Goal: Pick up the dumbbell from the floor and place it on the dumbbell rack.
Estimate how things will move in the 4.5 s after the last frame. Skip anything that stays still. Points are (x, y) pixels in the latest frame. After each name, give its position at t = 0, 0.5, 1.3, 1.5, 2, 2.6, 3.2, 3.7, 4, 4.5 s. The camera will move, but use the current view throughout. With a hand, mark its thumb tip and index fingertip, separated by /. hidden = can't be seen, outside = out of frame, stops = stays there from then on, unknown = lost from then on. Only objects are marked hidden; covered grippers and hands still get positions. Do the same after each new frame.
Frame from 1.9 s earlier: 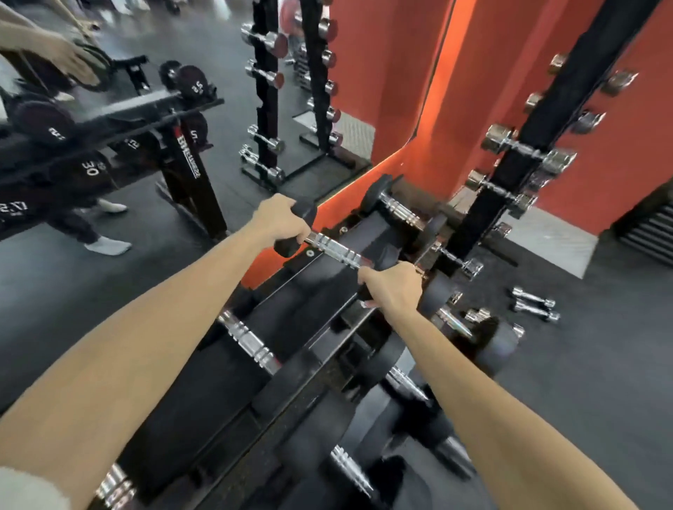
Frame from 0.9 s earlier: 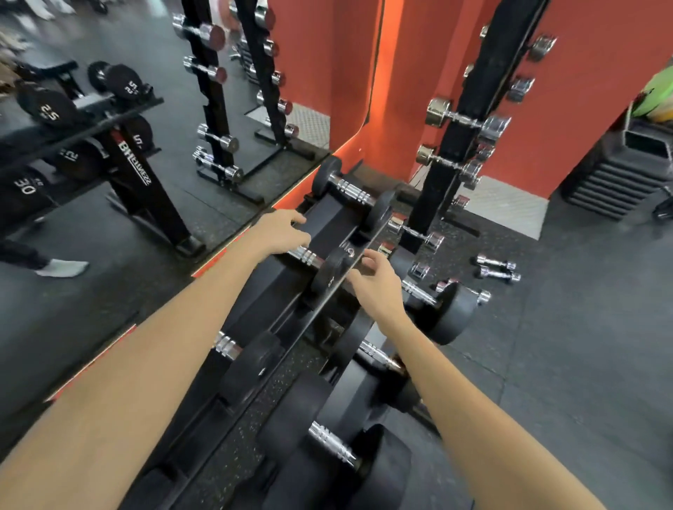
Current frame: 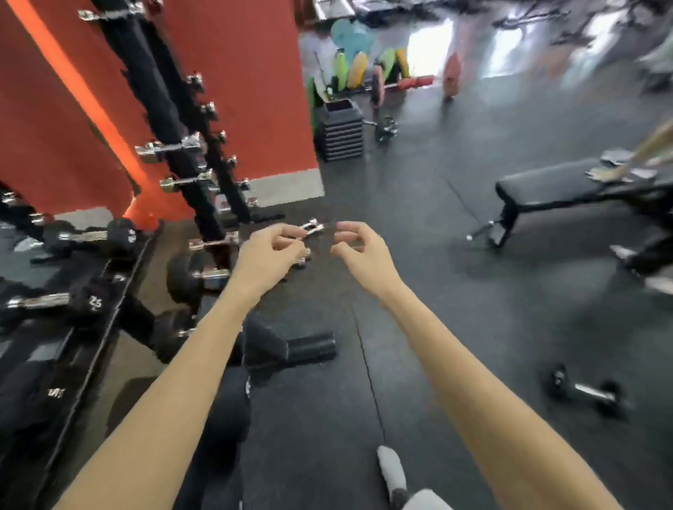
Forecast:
left hand: (304, 250)/(310, 238) outside outside outside outside outside outside outside outside outside
right hand: (335, 250)/(335, 230) outside unknown

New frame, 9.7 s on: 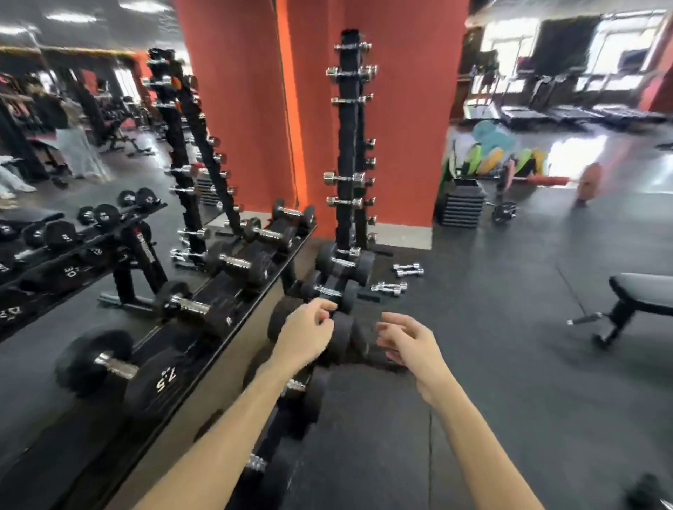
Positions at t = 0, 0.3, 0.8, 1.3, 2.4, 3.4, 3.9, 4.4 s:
black 7.5 kg dumbbell with chrome handle: (660, 498) (660, 498) (660, 498) (660, 498) (660, 498) outside outside outside
left hand: (327, 322)/(336, 309) (498, 338)/(505, 330) outside outside outside outside/(662, 501) outside outside
right hand: (387, 333)/(377, 320) (579, 363)/(575, 345) outside outside outside outside outside outside

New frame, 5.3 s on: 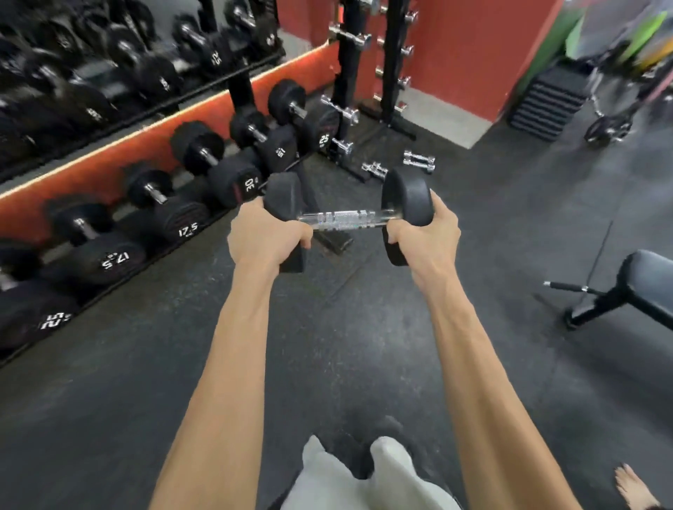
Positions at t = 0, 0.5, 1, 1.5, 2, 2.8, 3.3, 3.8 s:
black 7.5 kg dumbbell with chrome handle: (346, 220) (158, 108) outside outside outside outside outside outside
left hand: (310, 239)/(291, 220) (120, 132)/(90, 118) outside outside outside outside outside outside
right hand: (392, 229)/(401, 199) (210, 113)/(207, 90) outside outside outside outside outside outside

